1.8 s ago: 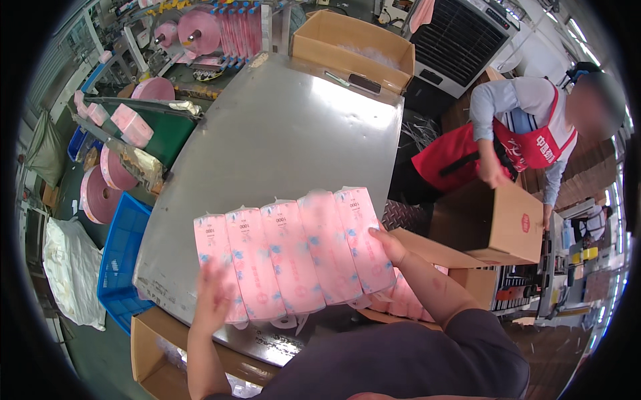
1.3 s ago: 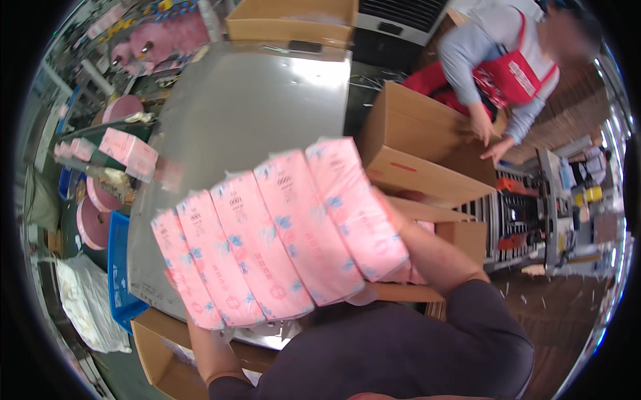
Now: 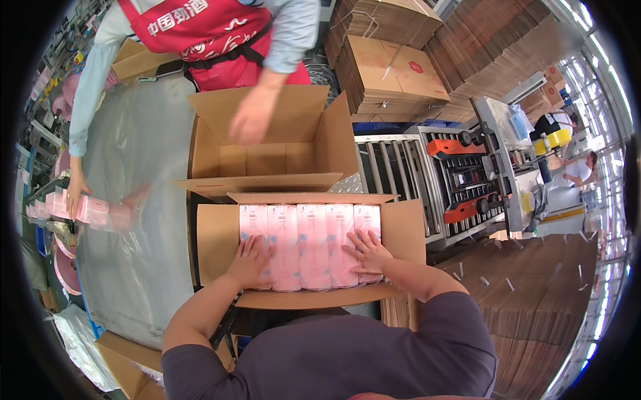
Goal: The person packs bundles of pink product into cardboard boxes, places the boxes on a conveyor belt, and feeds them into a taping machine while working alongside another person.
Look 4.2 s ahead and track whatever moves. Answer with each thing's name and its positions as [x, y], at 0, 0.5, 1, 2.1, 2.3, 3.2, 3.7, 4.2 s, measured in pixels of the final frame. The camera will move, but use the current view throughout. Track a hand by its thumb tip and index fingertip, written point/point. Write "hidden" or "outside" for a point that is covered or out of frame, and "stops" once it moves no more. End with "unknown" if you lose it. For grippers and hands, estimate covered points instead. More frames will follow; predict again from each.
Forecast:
brown cardboard box: [311, 250] [306, 249] [309, 241] [424, 185] [443, 176] [515, 225] [515, 225] hidden
brown cardboard box: hidden hidden hidden hidden hidden [583, 340] hidden [362, 303]
left hand: [270, 278]/[267, 243] [225, 251]/[196, 235] [279, 289]/[286, 256] [367, 197]/[348, 187] [397, 178]/[385, 163] [303, 256]/[302, 253] [304, 276]/[302, 244] [233, 326]/[217, 325]
right hand: [353, 270]/[343, 245] [396, 242]/[406, 222] [340, 238]/[348, 219] [421, 192]/[423, 178] [445, 181]/[447, 170] [570, 324]/[586, 332] [538, 371]/[536, 383] [476, 247]/[492, 233]

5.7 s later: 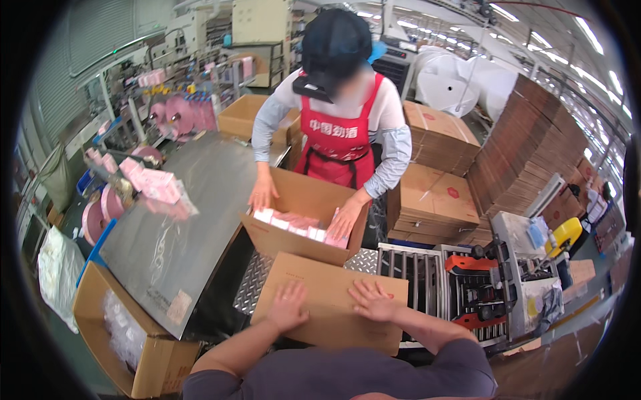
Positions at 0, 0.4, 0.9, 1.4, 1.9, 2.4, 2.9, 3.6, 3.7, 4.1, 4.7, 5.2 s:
brown cardboard box: [330, 303] [298, 299] [325, 304] [314, 304] [295, 293] [295, 283] [292, 282] [292, 282] [292, 282] [292, 293] [282, 288] [304, 291]
small clear plastic packet: hidden hidden hidden hidden hidden hidden hidden [121, 323] [123, 320] [283, 291] hidden hidden
left hand: [303, 311]/[302, 288] [227, 268]/[225, 269] [260, 272]/[269, 281] [246, 271]/[250, 267] [224, 274]/[238, 289] [208, 290]/[202, 280] [147, 336]/[140, 329] [118, 324]/[119, 321] [118, 321]/[120, 316] [253, 291]/[254, 277] [243, 294]/[243, 292] [237, 287]/[245, 280]
right hand: [356, 305]/[353, 284] [374, 309]/[371, 310] [262, 293]/[269, 279] [399, 315]/[404, 323] [389, 305]/[393, 314] [367, 321]/[376, 314] [385, 317]/[389, 312] [381, 318]/[384, 315] [380, 318]/[383, 315] [355, 321]/[363, 314] [355, 324]/[365, 315] [362, 315]/[368, 304]

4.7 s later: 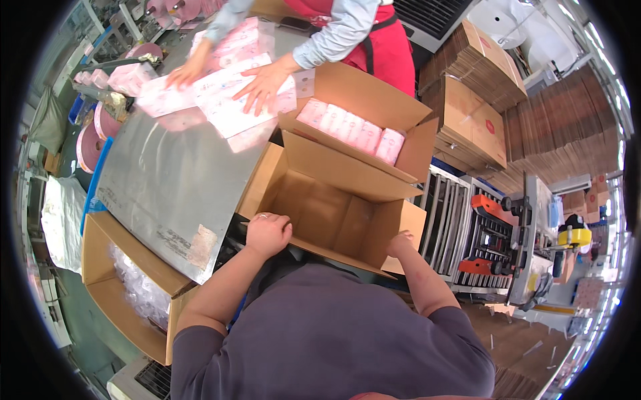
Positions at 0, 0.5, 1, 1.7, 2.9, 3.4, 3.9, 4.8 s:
brown cardboard box: [330, 212] [339, 207] [290, 174] stops
pink tissue pack: [130, 78] [130, 78] [123, 91] [170, 99] [182, 103] [187, 106] [193, 105] [208, 111]
pink tissue pack: hidden [90, 83] [90, 83] [107, 86] [162, 113] stops
pink tissue pack: hidden [60, 85] [60, 85] [60, 85] [132, 114] [147, 124] stops
pink tissue pack: hidden hidden [50, 85] [50, 85] [50, 85] [50, 85] [132, 117] [166, 154]
pink tissue pack: hidden hidden hidden hidden [66, 77] [66, 77] [66, 77] [134, 89]
left hand: [288, 226]/[286, 222] [286, 224]/[294, 209] [174, 93]/[175, 83] [164, 81]/[157, 78] [193, 175]/[188, 156] [169, 72]/[160, 67] [166, 166]/[167, 160] [163, 87]/[159, 87]
right hand: [390, 249]/[399, 240] [399, 242]/[405, 230] [296, 210]/[297, 197] [217, 149]/[212, 123] [211, 152]/[216, 128] [212, 149]/[217, 123] [211, 147]/[215, 121] [225, 142]/[230, 116]

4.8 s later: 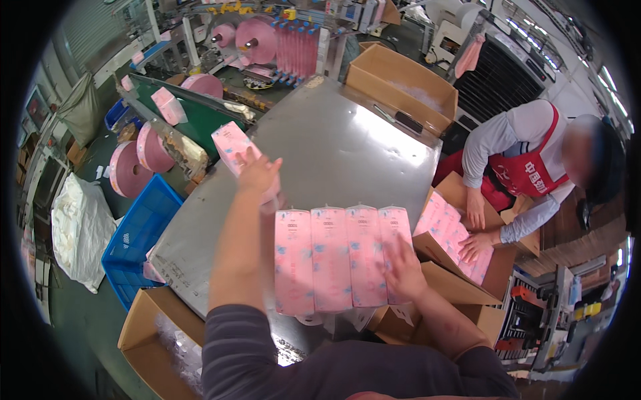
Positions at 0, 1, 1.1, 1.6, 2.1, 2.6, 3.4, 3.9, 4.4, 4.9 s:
pink tissue pack: [397, 252] [537, 327] [537, 341] [458, 330] [454, 318] [454, 318] hidden hidden hidden hidden
pink tissue pack: [366, 256] [511, 328] [513, 339] [441, 326] [434, 311] [434, 311] hidden hidden hidden hidden
pink tissue pack: [330, 259] [474, 325] [476, 335] [420, 320] [414, 308] [414, 308] hidden hidden hidden hidden
pink tissue pack: [293, 262] [419, 318] [423, 328] [397, 312] [398, 311] [398, 311] hidden hidden hidden hidden
pink tissue pack: [241, 156] [402, 310] [406, 324] [392, 305] [387, 306] [387, 306] hidden hidden hidden hidden
pink tissue pack: [168, 105] [168, 105] [168, 105] [168, 105] [168, 105] [272, 174] [343, 245] [422, 290] [443, 303] [454, 271]
pink tissue pack: hidden hidden hidden hidden [184, 112] [184, 112] [238, 153] [355, 248] [361, 253] [361, 253]
pink tissue pack: hidden hidden hidden hidden hidden [146, 101] [146, 101] [146, 101] [146, 101] [316, 221]
left hand: [279, 166]/[268, 160] [354, 271]/[368, 277] [389, 280]/[399, 290] [382, 329]/[396, 303] [391, 342]/[394, 323] [300, 179]/[283, 164] [282, 159]/[267, 153] [366, 286]/[366, 265] [340, 208]/[320, 183] [332, 271]/[322, 248]
right hand: [381, 270]/[387, 243] [507, 292]/[492, 292] [509, 304]/[495, 305] [443, 330]/[447, 326] [418, 351]/[418, 335] [390, 304]/[386, 294] [362, 263]/[364, 233] [371, 277]/[369, 255] [367, 273]/[371, 247] [369, 272]/[372, 245]

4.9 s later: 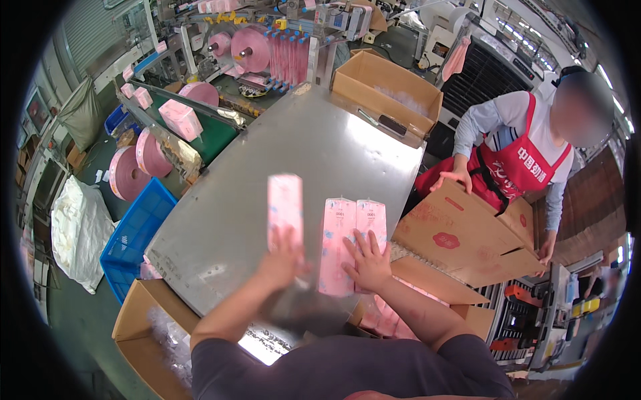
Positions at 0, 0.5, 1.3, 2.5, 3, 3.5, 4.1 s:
pink tissue pack: [371, 240] [371, 242] [369, 245] [373, 250] [374, 252] [396, 277] [459, 330]
pink tissue pack: [338, 246] [338, 246] [338, 246] [341, 255] [342, 256] [357, 280] [434, 323]
pink tissue pack: [285, 215] [304, 246] [304, 246] [307, 256] [307, 257] [318, 281] [415, 316]
pink tissue pack: [180, 120] [180, 120] [273, 245] [273, 254] [275, 255] [288, 280] [404, 309]
pink tissue pack: [143, 98] [143, 98] [143, 98] [252, 237] [263, 241] [329, 279] [449, 306]
left hand: [310, 266]/[300, 245] [279, 158]/[260, 143] [277, 262]/[267, 249] [251, 266]/[242, 241] [232, 239]/[234, 231] [236, 249]/[254, 245] [386, 287]/[376, 274]
right hand: [345, 266]/[347, 240] [345, 267]/[347, 241] [343, 269]/[345, 242] [377, 251]/[378, 239] [391, 241]/[374, 239] [408, 258]/[387, 258] [458, 316]/[451, 319]

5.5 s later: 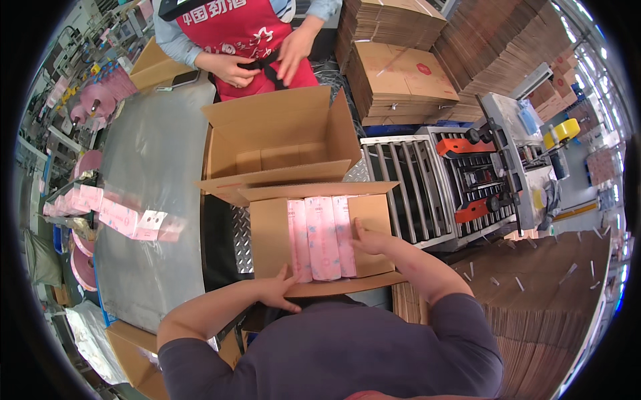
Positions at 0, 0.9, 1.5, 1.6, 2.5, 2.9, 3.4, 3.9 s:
brown cardboard box: [320, 240] [363, 221] [456, 174] [459, 173] [512, 212] [512, 212] hidden hidden
flattened cardboard box: hidden hidden hidden hidden hidden hidden [440, 371] [310, 274]
left hand: [294, 303]/[298, 268] [291, 242]/[278, 237] [412, 181]/[399, 173] [408, 192]/[399, 188] [311, 239]/[310, 239] [301, 249]/[301, 249] [287, 292]/[266, 255] [262, 284]/[238, 274]
right hand: [351, 239]/[360, 215] [371, 230]/[375, 212] [457, 178]/[460, 167] [461, 177]/[466, 167] unknown

